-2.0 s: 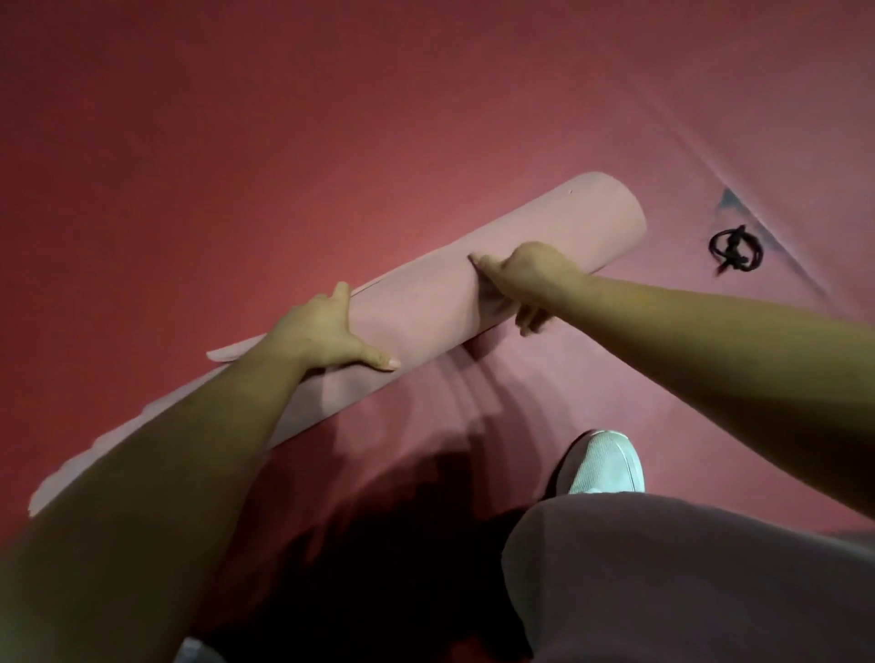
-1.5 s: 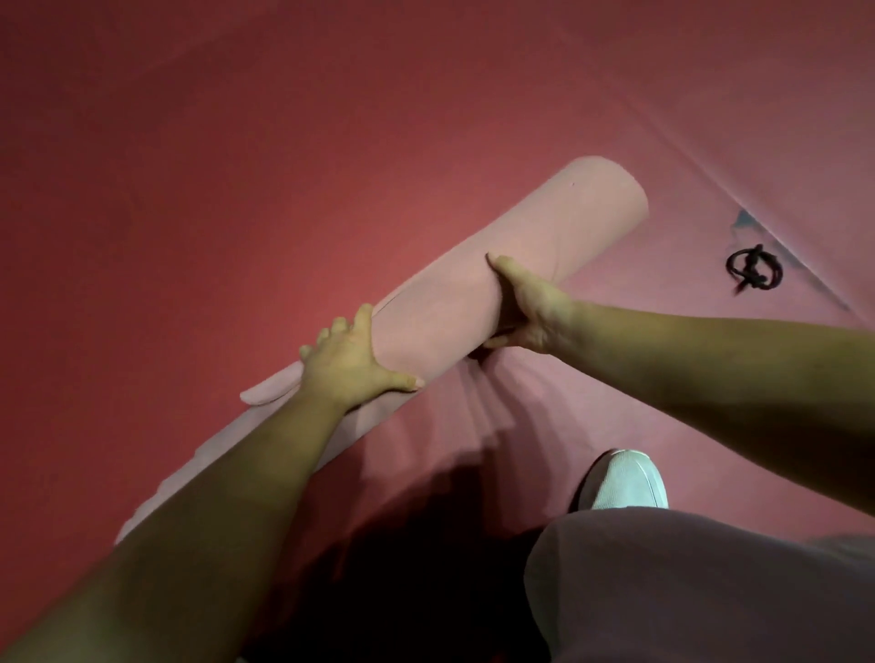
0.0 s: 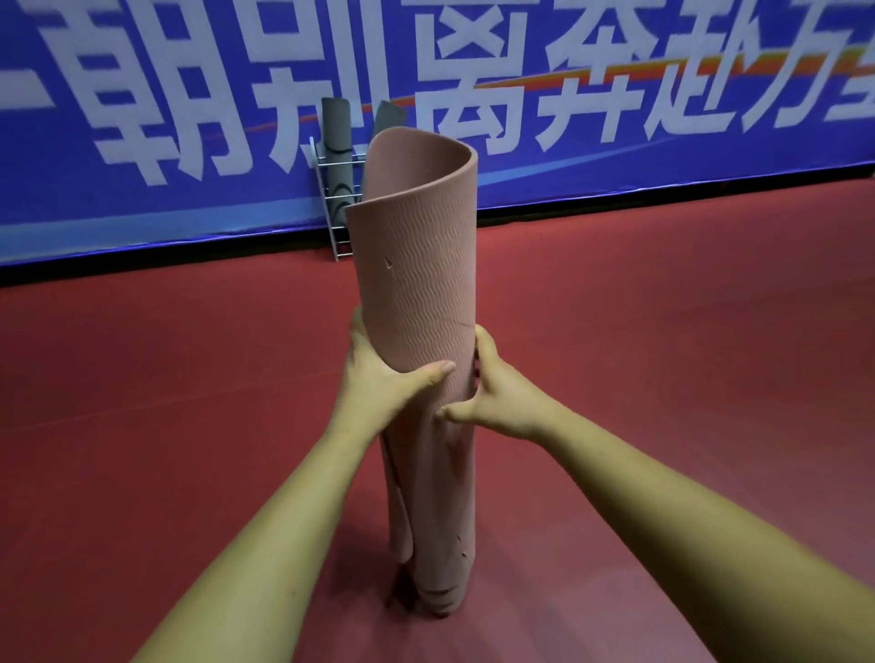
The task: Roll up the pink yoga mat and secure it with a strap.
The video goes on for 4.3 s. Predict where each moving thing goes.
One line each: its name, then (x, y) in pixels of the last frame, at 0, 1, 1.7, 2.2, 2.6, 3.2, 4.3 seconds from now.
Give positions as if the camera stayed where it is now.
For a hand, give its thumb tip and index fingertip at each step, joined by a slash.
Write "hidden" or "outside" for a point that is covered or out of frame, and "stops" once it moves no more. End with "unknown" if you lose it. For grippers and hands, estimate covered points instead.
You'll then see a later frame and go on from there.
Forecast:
pink yoga mat: (427, 383) (415, 426) (451, 424) (466, 422) (482, 428) (480, 425) (442, 428)
left hand: (449, 371)/(379, 303) (429, 433)/(377, 383) (469, 443)/(410, 382) (477, 434)/(429, 377) (494, 454)/(439, 386) (494, 456)/(442, 396) (446, 443)/(402, 385)
right hand: (438, 414)/(452, 336) (333, 273)/(376, 243) (378, 274)/(408, 238) (412, 273)/(435, 242) (436, 294)/(449, 271) (436, 293)/(462, 251) (359, 313)/(381, 268)

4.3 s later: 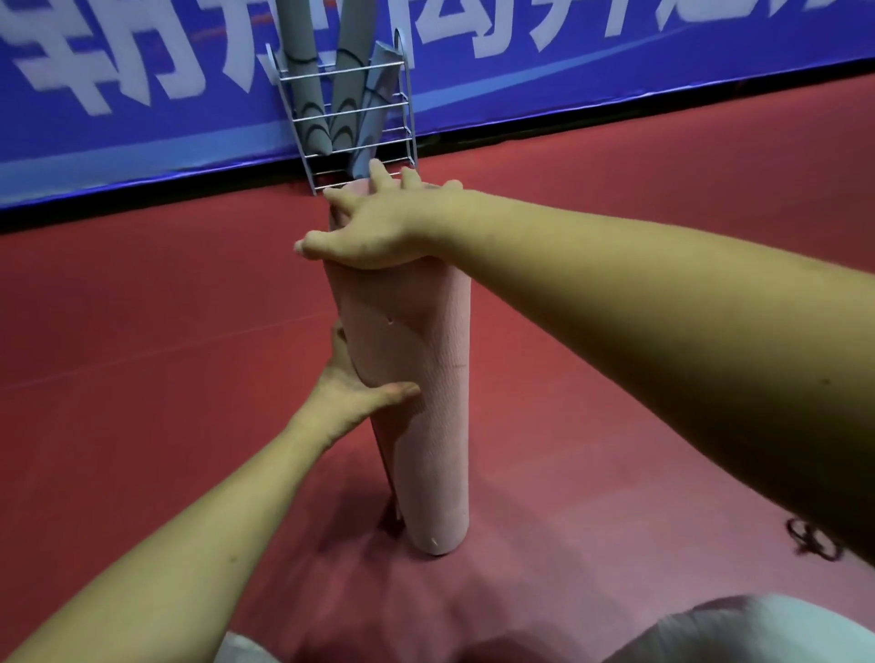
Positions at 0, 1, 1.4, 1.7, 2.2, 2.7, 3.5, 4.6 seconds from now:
pink yoga mat: (413, 372) (434, 399) (432, 378) (404, 380) (463, 359) (476, 362) (493, 367) (703, 404)
left hand: (417, 388)/(370, 326) (448, 424)/(398, 351) (439, 402)/(390, 325) (412, 399)/(363, 341) (491, 410)/(425, 342) (498, 411)/(437, 346) (513, 380)/(434, 303) (809, 435)/(760, 329)
right hand: (297, 242)/(327, 186) (339, 281)/(375, 235) (477, 232)/(439, 271) (444, 282)/(423, 310) (516, 309)/(489, 328) (521, 337)/(496, 357) (436, 255)/(447, 223) (857, 439)/(855, 459)

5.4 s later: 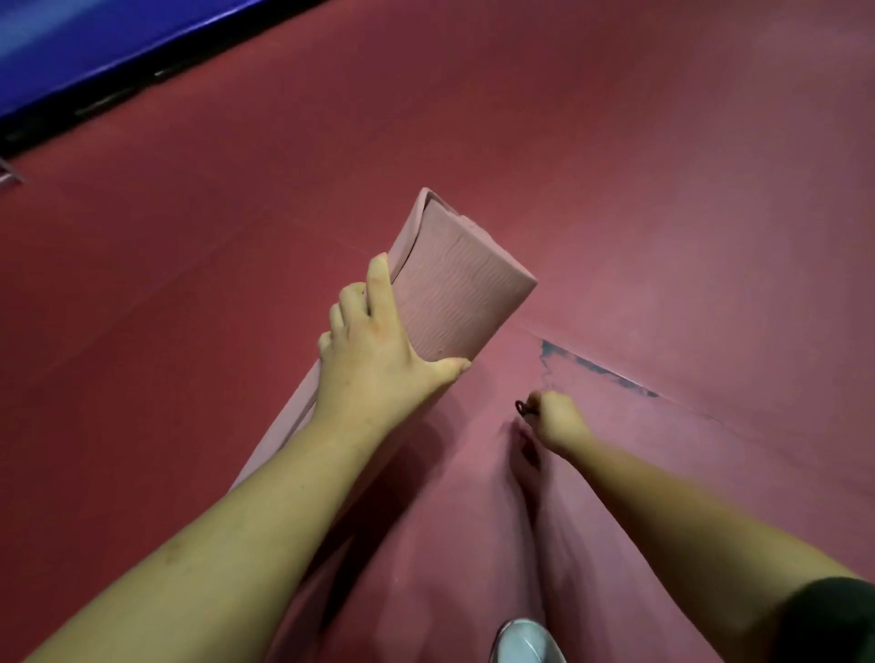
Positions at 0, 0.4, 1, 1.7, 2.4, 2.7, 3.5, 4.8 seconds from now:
pink yoga mat: (369, 376) (108, 478) outside outside outside outside outside outside
black elastic strap: (524, 407) (366, 365) hidden hidden hidden outside hidden outside
left hand: (473, 364)/(378, 253) (168, 386)/outside outside unknown
right hand: (528, 418)/(533, 420) (349, 321)/(334, 333) unknown

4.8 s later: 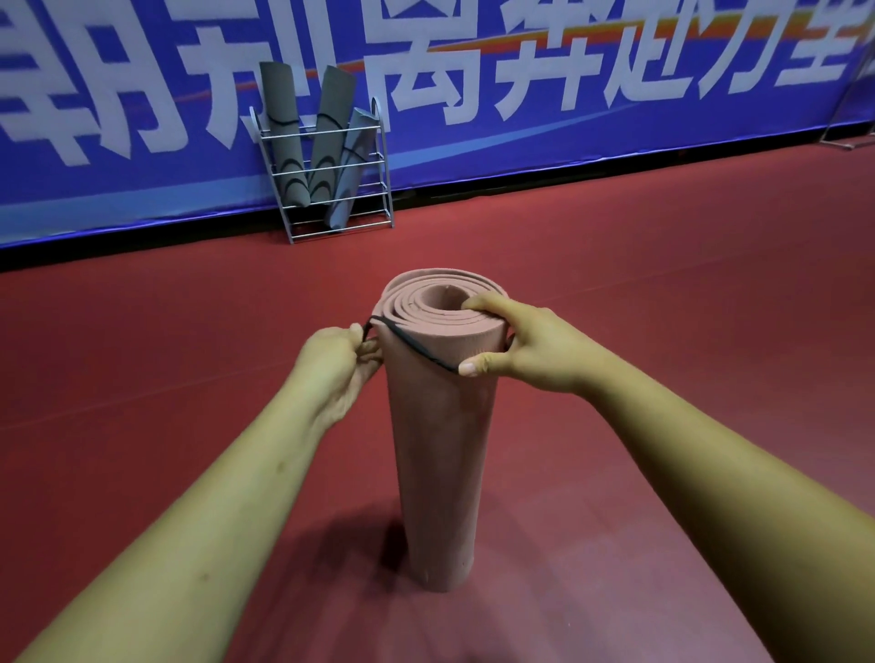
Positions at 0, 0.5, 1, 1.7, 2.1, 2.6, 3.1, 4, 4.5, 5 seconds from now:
pink yoga mat: (440, 427) (450, 431) (464, 417) (446, 411) (446, 411) (417, 369) (368, 254) outside outside outside
black elastic strap: (410, 343) (424, 332) (460, 386) (444, 388) (447, 442) (424, 395) (387, 274) outside outside outside
left hand: (358, 330)/(369, 332) (365, 344)/(365, 332) (409, 385)/(410, 383) (382, 388)/(386, 389) (379, 433)/(388, 428) (399, 399)/(407, 360) (362, 269)/(357, 255) outside outside outside
right hand: (462, 368)/(459, 309) (477, 359)/(477, 312) (507, 369)/(515, 286) (502, 375)/(502, 382) (509, 426)/(498, 422) (458, 397)/(453, 364) (378, 277)/(392, 257) outside outside outside

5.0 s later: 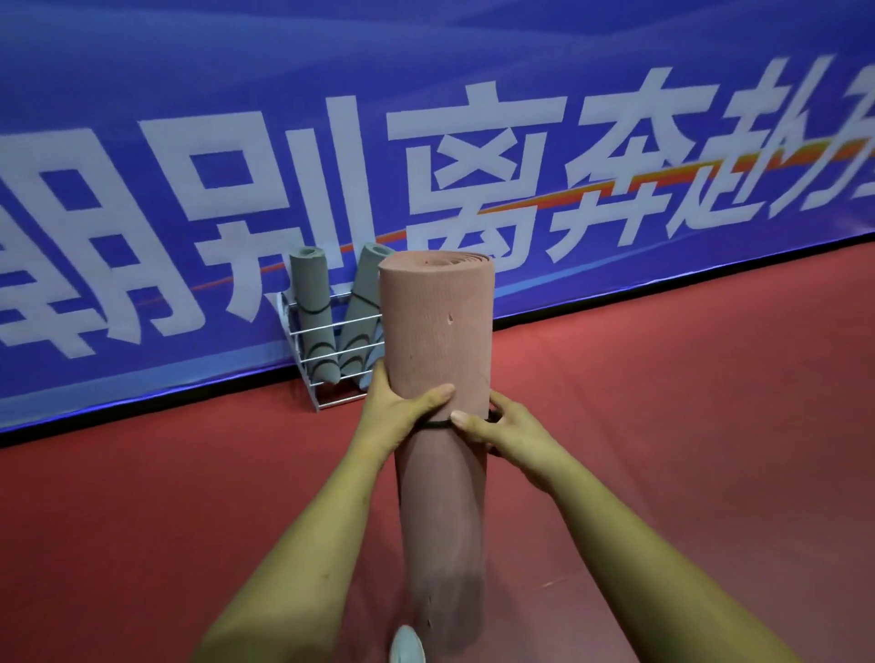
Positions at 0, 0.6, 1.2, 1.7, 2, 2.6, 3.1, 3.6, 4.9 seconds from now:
pink yoga mat: (440, 437) (434, 258) (420, 237) (401, 288) (400, 304) (403, 303) (385, 284) stops
black elastic strap: (437, 425) (442, 269) (423, 258) hidden hidden hidden hidden hidden hidden
gray-green rolled yoga mat: (362, 308) (362, 308) (362, 308) (362, 308) (362, 308) (362, 308) (379, 258) (371, 268) (347, 318)
light blue rolled yoga mat: (372, 362) (372, 362) (372, 362) (372, 362) (372, 362) (372, 362) (410, 332) (420, 325) (394, 308)
left hand: (451, 392)/(411, 356) (446, 259)/(424, 239) (402, 233)/(408, 246) (398, 296)/(395, 300) (395, 315)/(390, 311) (393, 309)/(387, 311) (371, 263)/(368, 254) (366, 263)/(366, 253) (347, 300)/(346, 290)
right hand: (452, 421)/(454, 396) (435, 213)/(447, 187) (422, 252)/(423, 240) (399, 294)/(406, 297) (414, 308)/(414, 304) (416, 303)/(424, 304) (396, 264)/(401, 267) (385, 275)/(394, 277) (389, 295)/(389, 293)

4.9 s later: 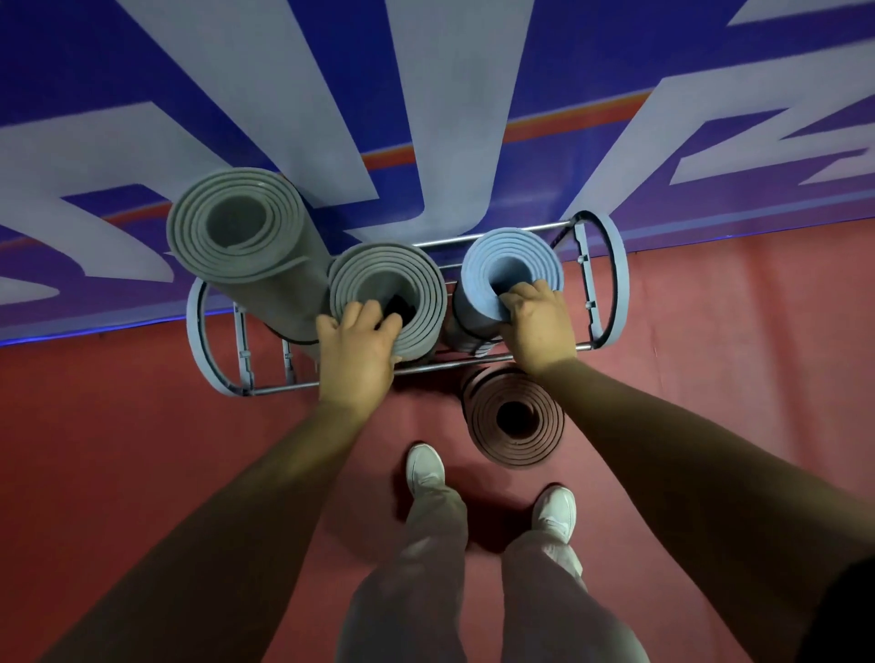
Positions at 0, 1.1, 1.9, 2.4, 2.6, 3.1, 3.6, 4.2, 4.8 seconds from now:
pink yoga mat: (513, 414) (548, 425) hidden hidden hidden hidden hidden hidden hidden
light blue rolled yoga mat: (503, 284) (504, 316) (504, 316) (521, 324) (523, 304) (506, 259) (491, 262) (478, 271) (472, 269)
left hand: (386, 365)/(385, 334) (509, 445)/(499, 392) unknown
right hand: (509, 329)/(508, 315) (532, 475)/(539, 433) unknown

